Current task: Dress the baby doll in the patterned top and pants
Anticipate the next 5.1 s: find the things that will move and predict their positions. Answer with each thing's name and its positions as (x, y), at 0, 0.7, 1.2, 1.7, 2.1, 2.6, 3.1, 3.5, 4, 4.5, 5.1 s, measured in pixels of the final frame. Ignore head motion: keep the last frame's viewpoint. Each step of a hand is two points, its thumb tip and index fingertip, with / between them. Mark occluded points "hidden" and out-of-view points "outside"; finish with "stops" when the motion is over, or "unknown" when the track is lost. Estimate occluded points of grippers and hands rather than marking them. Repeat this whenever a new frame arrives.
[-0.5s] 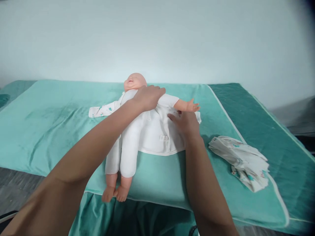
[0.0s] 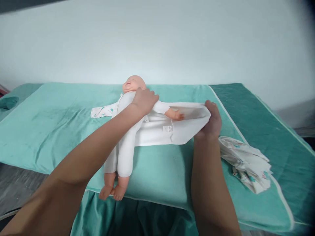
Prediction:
white patterned baby top: (157, 125) (156, 125) (144, 114) (141, 116) (135, 117) (133, 120) (135, 122) (132, 123) (130, 121) (133, 121) (130, 121)
left hand: (147, 103)/(153, 102) (152, 106)/(157, 100) (154, 96)/(156, 96) (136, 92)/(143, 90) (127, 98)/(134, 96) (114, 146)/(116, 137) (116, 143)/(119, 138) (117, 137)/(122, 131) (113, 145)/(115, 140) (132, 135)/(135, 133) (137, 140)/(143, 139)
right hand: (206, 102)/(211, 115) (192, 107)/(183, 111) (149, 132)/(148, 113) (141, 134)/(146, 133) (138, 143)/(141, 140) (155, 145)/(154, 134) (157, 145)/(163, 150) (151, 141)/(144, 129) (139, 146)/(131, 137) (139, 101)/(140, 102) (130, 100)/(135, 99)

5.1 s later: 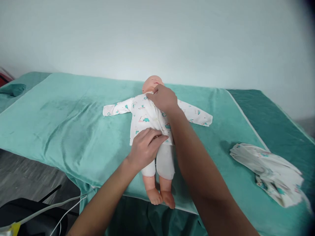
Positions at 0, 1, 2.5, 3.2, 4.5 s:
baby doll: (155, 126) (155, 126) (157, 114) (152, 125) (152, 125)
white patterned baby top: hidden (157, 122) (173, 115) hidden hidden
white patterned baby pants: (271, 172) (271, 172) (271, 172) (271, 172) (154, 138)
left hand: (160, 139)/(168, 138) (110, 116)/(107, 110) unknown
right hand: (148, 96)/(153, 95) (154, 102)/(147, 101) (180, 101)/(173, 100) (206, 134)/(211, 129) (190, 150)/(175, 135)

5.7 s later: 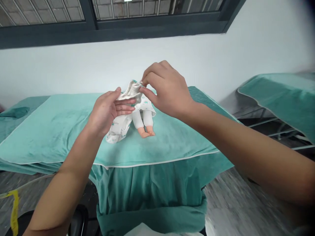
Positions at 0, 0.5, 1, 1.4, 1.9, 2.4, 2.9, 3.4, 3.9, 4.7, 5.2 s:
white patterned baby pants: (124, 111) (128, 112) (127, 111) (137, 123) (135, 117) (136, 119) (140, 115) (138, 121) (137, 122) (140, 119) (141, 122)
left hand: (122, 84)/(124, 95) (118, 71)/(123, 87) (123, 91)/(116, 83) (143, 114)/(143, 106) (135, 94)/(129, 97) (136, 93)/(135, 97) (139, 102)/(138, 103) (137, 99)/(140, 103) (148, 104)/(144, 100) (143, 104)/(140, 99) (146, 111)/(147, 110)
right hand: (138, 88)/(141, 89) (136, 114)/(135, 106) (139, 94)/(139, 100) (143, 100)/(144, 103) (136, 112)/(138, 115) (137, 108)/(138, 114) (142, 89)/(139, 97) (148, 93)/(140, 97) (145, 119)/(141, 117) (150, 102)/(144, 112) (147, 100)/(142, 108)

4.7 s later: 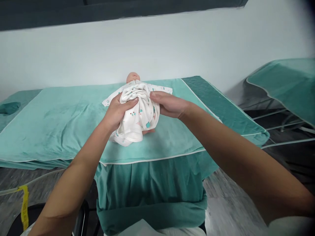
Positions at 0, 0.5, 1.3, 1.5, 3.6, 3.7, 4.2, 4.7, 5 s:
baby doll: (137, 98) (137, 98) (137, 98) (137, 98) (142, 94) stops
white patterned baby pants: (138, 115) (139, 119) (148, 134) (148, 133) (148, 112) (146, 112) (142, 111) (139, 112) (140, 112)
left hand: (140, 99)/(137, 93) (144, 108)/(145, 105) (149, 125)/(149, 125) (150, 124)/(151, 124) (146, 103)/(145, 103) (145, 104)/(143, 103) (135, 101)/(137, 104) (137, 102)/(134, 101) (139, 106)/(140, 107)
right hand: (148, 97)/(142, 109) (144, 94)/(139, 104) (153, 130)/(154, 130) (153, 127)/(152, 125) (157, 104)/(157, 103) (156, 104)/(158, 103) (153, 101)/(154, 98) (136, 107)/(141, 107) (141, 99)/(146, 100)

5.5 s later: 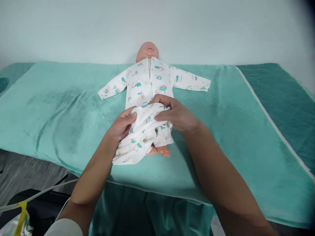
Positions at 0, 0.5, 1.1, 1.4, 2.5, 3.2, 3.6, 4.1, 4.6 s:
white patterned baby pants: (144, 130) (145, 132) (142, 130) (143, 130) (143, 132) (143, 131) (150, 130) (148, 130) (146, 127)
left hand: (137, 113)/(141, 113) (145, 127)/(149, 118) (137, 107)/(138, 109) (138, 108)/(142, 109) (140, 111)/(143, 110) (139, 113)/(141, 114) (146, 120)/(148, 116) (146, 128)/(147, 117) (141, 119)/(143, 112)
right hand: (153, 119)/(155, 111) (159, 111)/(159, 103) (144, 119)/(146, 112) (149, 122)/(147, 116) (148, 132)/(143, 123) (143, 128)/(143, 123) (149, 108)/(153, 106) (143, 111)/(146, 112) (146, 120)/(144, 117)

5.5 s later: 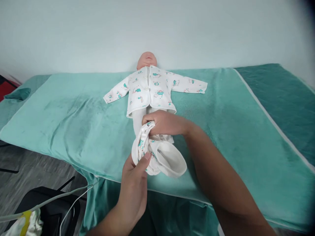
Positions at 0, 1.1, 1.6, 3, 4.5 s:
white patterned baby pants: (155, 149) (145, 142) (144, 135) (144, 128) (147, 128)
left hand: (151, 151)/(148, 140) (142, 146)/(138, 140) (133, 134)/(128, 131) (122, 114)/(123, 114) (120, 105)/(121, 103)
right hand: (150, 134)/(146, 133) (143, 128)/(146, 128) (146, 130)/(151, 128) (138, 131)/(138, 116) (153, 97)/(154, 105)

